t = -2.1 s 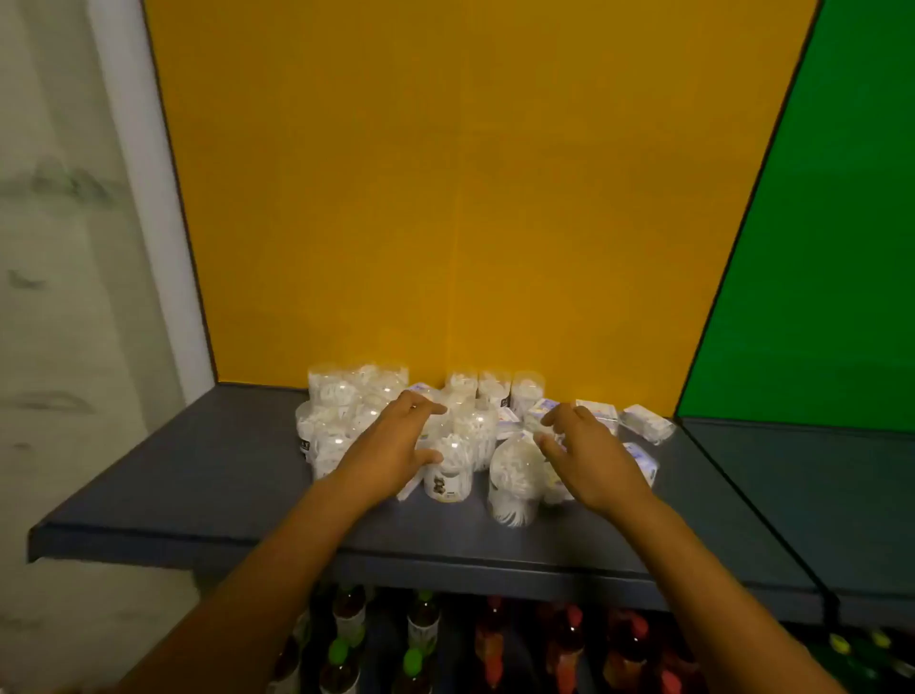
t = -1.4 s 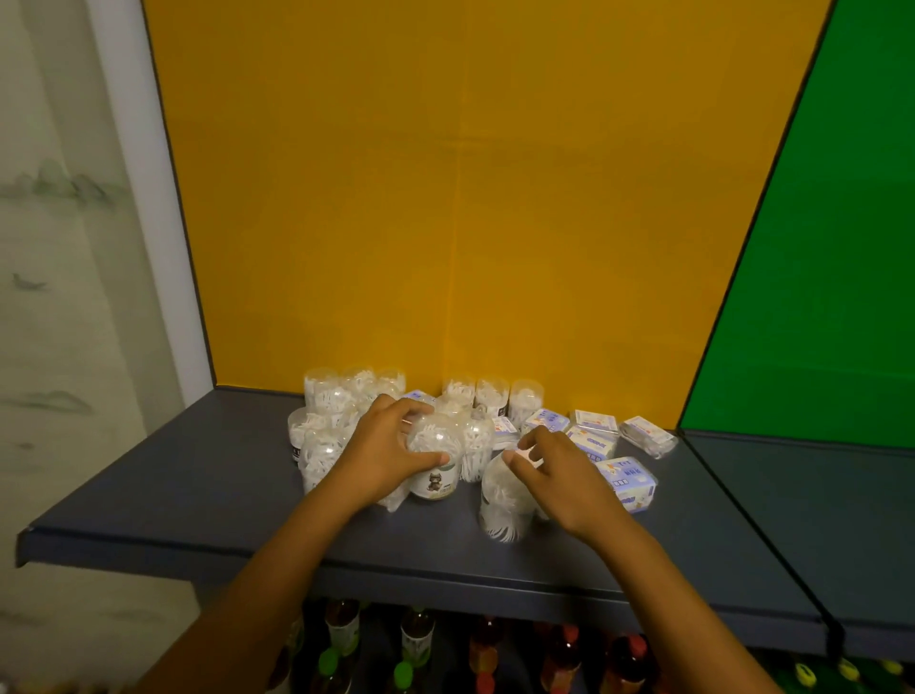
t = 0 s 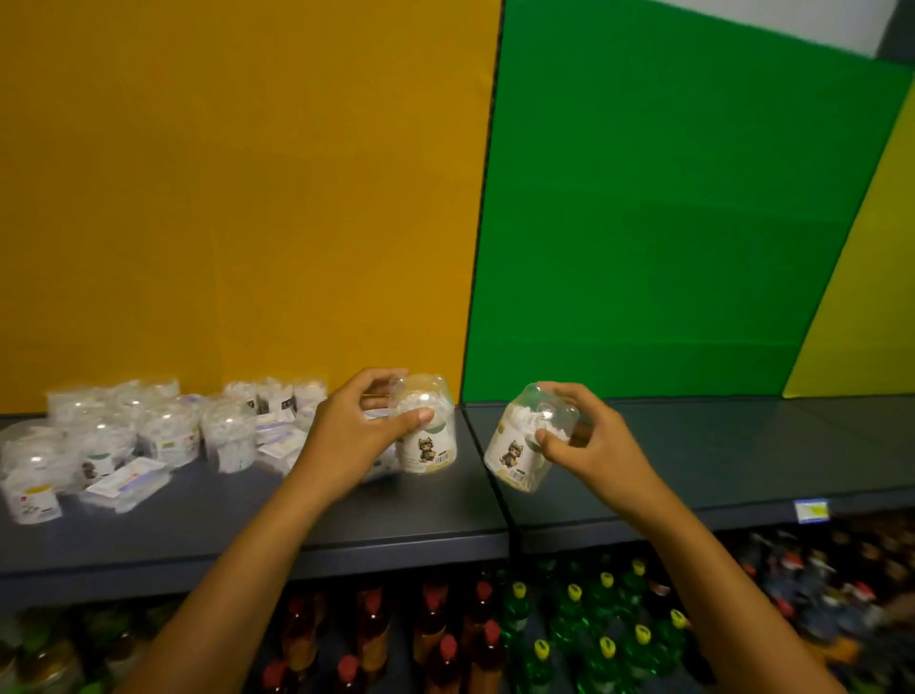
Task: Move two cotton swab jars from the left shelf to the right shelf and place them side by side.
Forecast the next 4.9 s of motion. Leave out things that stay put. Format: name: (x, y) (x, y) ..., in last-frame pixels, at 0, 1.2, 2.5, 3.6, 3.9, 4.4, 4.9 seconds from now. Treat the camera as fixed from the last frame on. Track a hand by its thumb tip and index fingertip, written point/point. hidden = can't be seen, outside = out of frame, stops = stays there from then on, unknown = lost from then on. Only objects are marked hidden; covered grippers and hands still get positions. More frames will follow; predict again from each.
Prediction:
cotton swab jar with bear label: (425, 425) (502, 388) stops
cotton swab jar with bear label: (528, 438) (563, 383) (542, 388) stops
left hand: (426, 409)/(409, 367) (509, 382)/(492, 357) (494, 389)/(475, 367) (404, 416)/(382, 388) (339, 453)/(316, 419) (325, 469)/(309, 428) (326, 477)/(301, 437)
right hand: (535, 437)/(535, 391) (560, 376)/(558, 352) (542, 381)/(545, 360) (473, 400)/(474, 371) (423, 424)/(427, 393) (398, 417)/(398, 393) (393, 421)/(392, 401)

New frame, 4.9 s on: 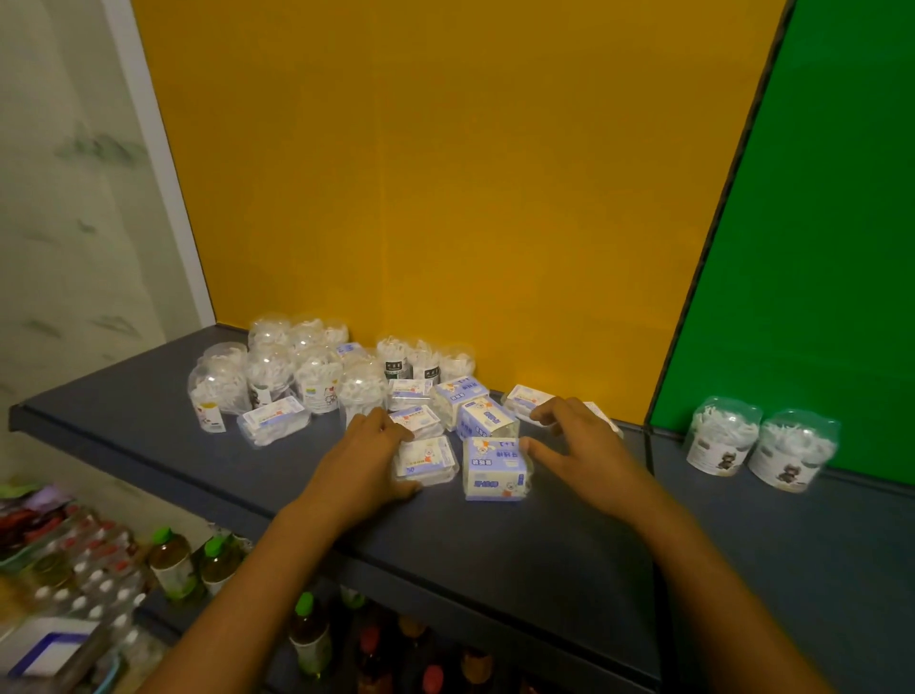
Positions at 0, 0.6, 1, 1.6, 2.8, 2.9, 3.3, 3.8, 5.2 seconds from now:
flat clear dental floss box: (426, 461) (397, 412) (397, 417) (627, 477) outside outside outside outside outside
blue dental floss double pack: (495, 468) (497, 468) (512, 454) (816, 539) outside outside outside outside outside
left hand: (426, 480)/(415, 421) (389, 436)/(386, 372) (391, 445)/(389, 377) (607, 514)/(629, 434) outside outside outside outside outside
right hand: (521, 436)/(530, 408) (496, 491)/(506, 426) (501, 484)/(535, 434) (813, 564)/(865, 491) outside outside outside outside outside

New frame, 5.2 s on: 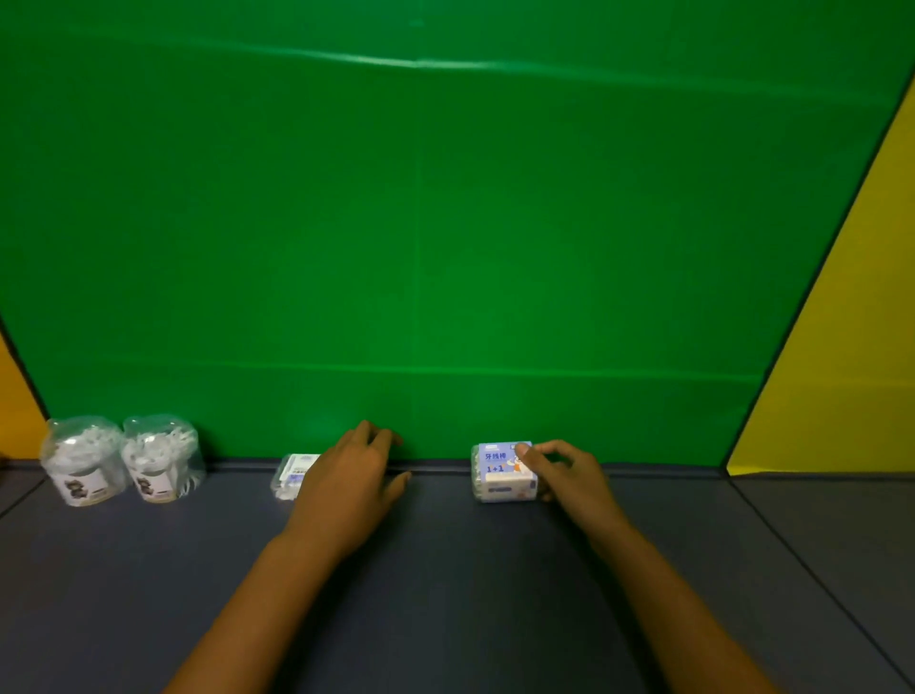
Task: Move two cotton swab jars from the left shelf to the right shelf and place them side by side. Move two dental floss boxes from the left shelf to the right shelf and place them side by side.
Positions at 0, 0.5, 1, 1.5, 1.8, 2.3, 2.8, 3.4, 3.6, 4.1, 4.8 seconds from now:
left hand: (413, 469)/(400, 435) (423, 477)/(411, 445) (325, 492)/(313, 449) outside outside unknown
right hand: (520, 447)/(525, 461) (521, 444)/(534, 471) (456, 454)/(466, 419) (35, 606)/(89, 518) outside outside outside outside outside outside outside

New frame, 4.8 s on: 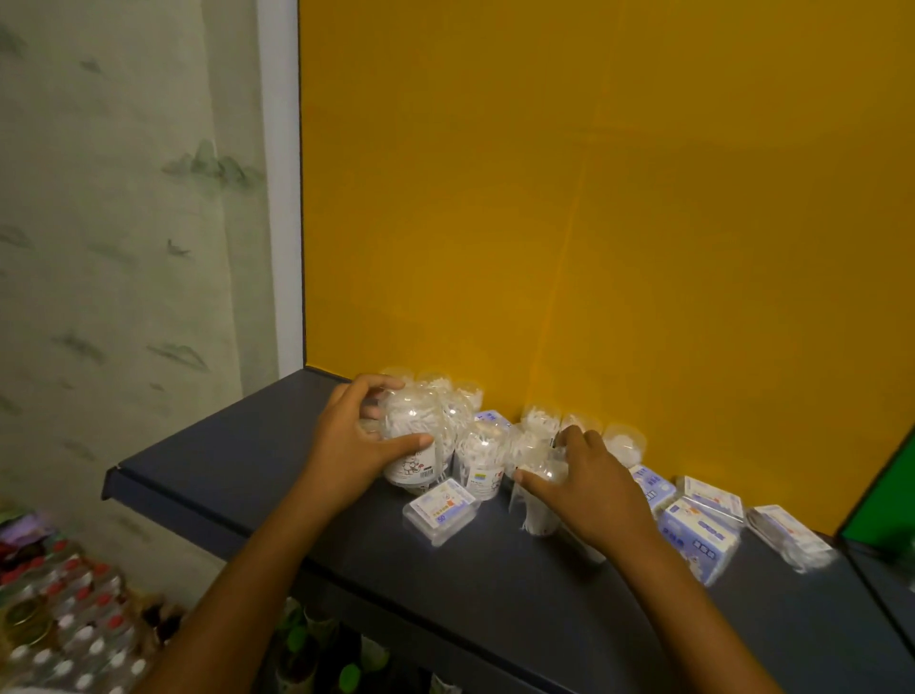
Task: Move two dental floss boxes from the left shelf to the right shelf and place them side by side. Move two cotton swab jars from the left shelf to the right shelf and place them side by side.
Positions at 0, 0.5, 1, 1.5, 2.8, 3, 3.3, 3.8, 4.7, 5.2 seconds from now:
domed clear cotton swab jar: (413, 436) (439, 444) (639, 487) outside outside outside outside stops
domed clear cotton swab jar: (539, 484) (540, 486) (765, 547) outside outside outside outside outside outside outside
left hand: (428, 439)/(404, 386) (461, 446)/(441, 389) (688, 504)/(661, 427) outside outside outside outside outside outside (808, 678)/(759, 591)
right hand: (515, 469)/(553, 436) (534, 490)/(555, 433) (793, 580)/(812, 500) outside outside outside outside outside outside outside

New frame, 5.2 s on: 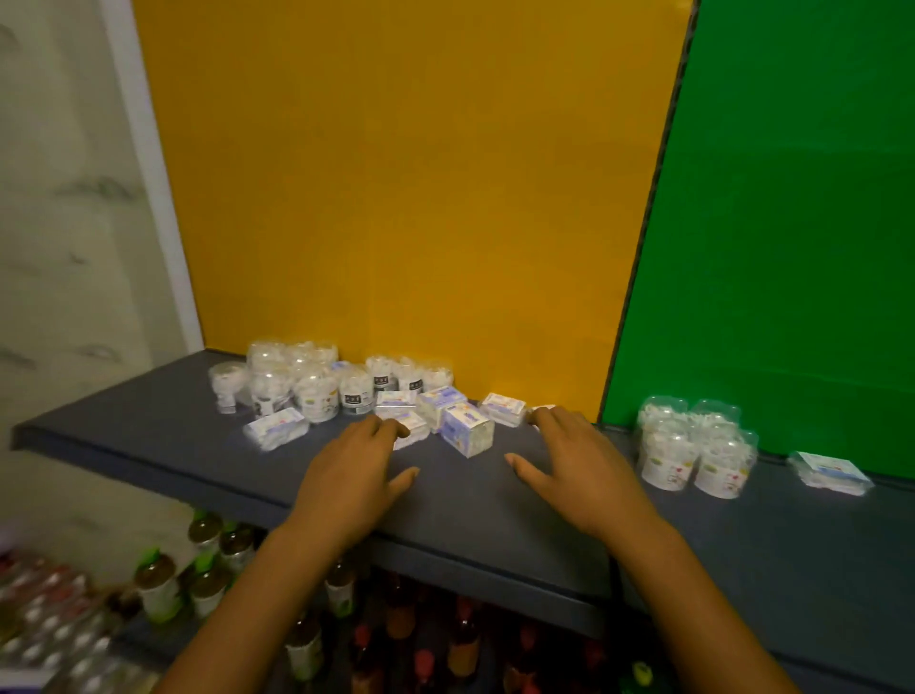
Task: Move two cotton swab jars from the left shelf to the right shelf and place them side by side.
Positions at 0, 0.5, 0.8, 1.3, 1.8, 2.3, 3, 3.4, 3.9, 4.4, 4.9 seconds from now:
small jar with black label: (356, 391) (356, 391) (356, 391) (356, 391) (356, 389) (362, 351) (366, 343) (431, 387) (621, 482) (809, 511) outside
small jar with black label: (437, 379) (437, 379) (437, 379) (437, 379) (436, 384) (442, 385) (466, 362) (548, 413) (785, 518) outside outside
left hand: (421, 460)/(411, 420) (267, 463)/(259, 426) (283, 421)/(277, 394) (345, 373)/(343, 345) (361, 377)/(359, 350) (363, 336)/(361, 320) (365, 328)/(364, 310) (433, 370)/(431, 347) (638, 468)/(634, 434) (835, 504)/(833, 465) outside
right hand: (508, 450)/(522, 415) (367, 431)/(383, 397) (366, 404)/(382, 378) (394, 370)/(406, 350) (413, 369)/(422, 352) (420, 364)/(433, 349) (435, 341)/(467, 319) (514, 377)/(556, 368) (787, 544)/(822, 484) outside outside

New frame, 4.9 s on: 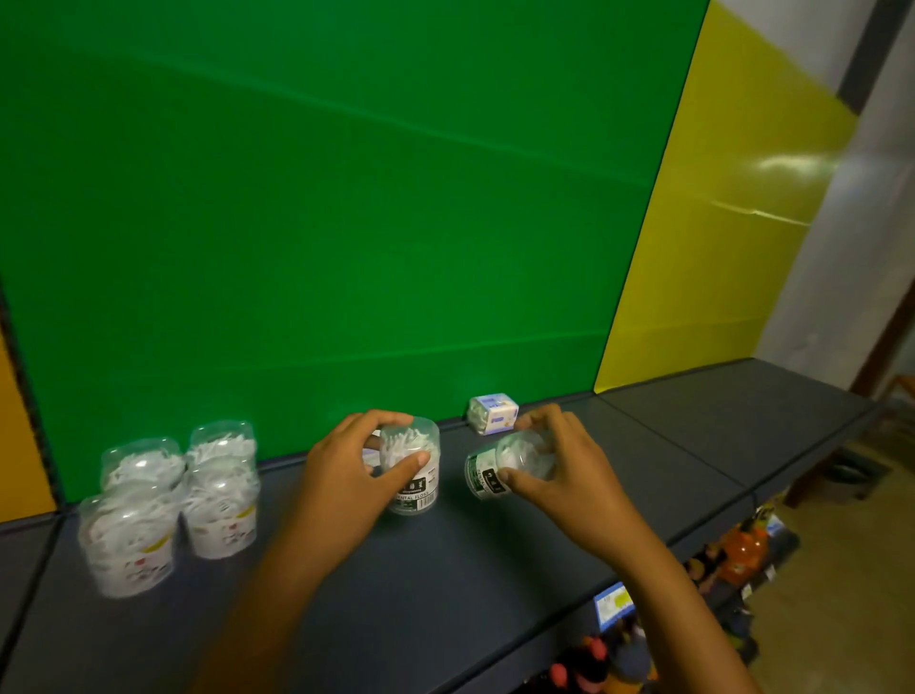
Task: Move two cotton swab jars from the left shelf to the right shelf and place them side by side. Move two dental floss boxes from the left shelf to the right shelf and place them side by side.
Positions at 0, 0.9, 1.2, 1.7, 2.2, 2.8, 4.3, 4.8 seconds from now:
small jar with black label: (412, 467) (565, 399) (612, 382) (611, 375) (609, 376) (617, 373) (658, 395) hidden
small jar with black label: (508, 465) (604, 393) (628, 377) (622, 368) (621, 363) (621, 370) (682, 391) hidden
left hand: (419, 457)/(413, 425) (538, 402)/(529, 379) (578, 390)/(567, 368) (582, 380)/(565, 363) (582, 384)/(567, 372) (585, 391)/(567, 364) (513, 505)/(463, 474) outside
right hand: (501, 471)/(516, 430) (593, 404)/(595, 366) (615, 389)/(616, 355) (605, 379)/(608, 353) (602, 373)/(609, 347) (601, 381)/(604, 358) (561, 458)/(546, 421) outside/(374, 593)

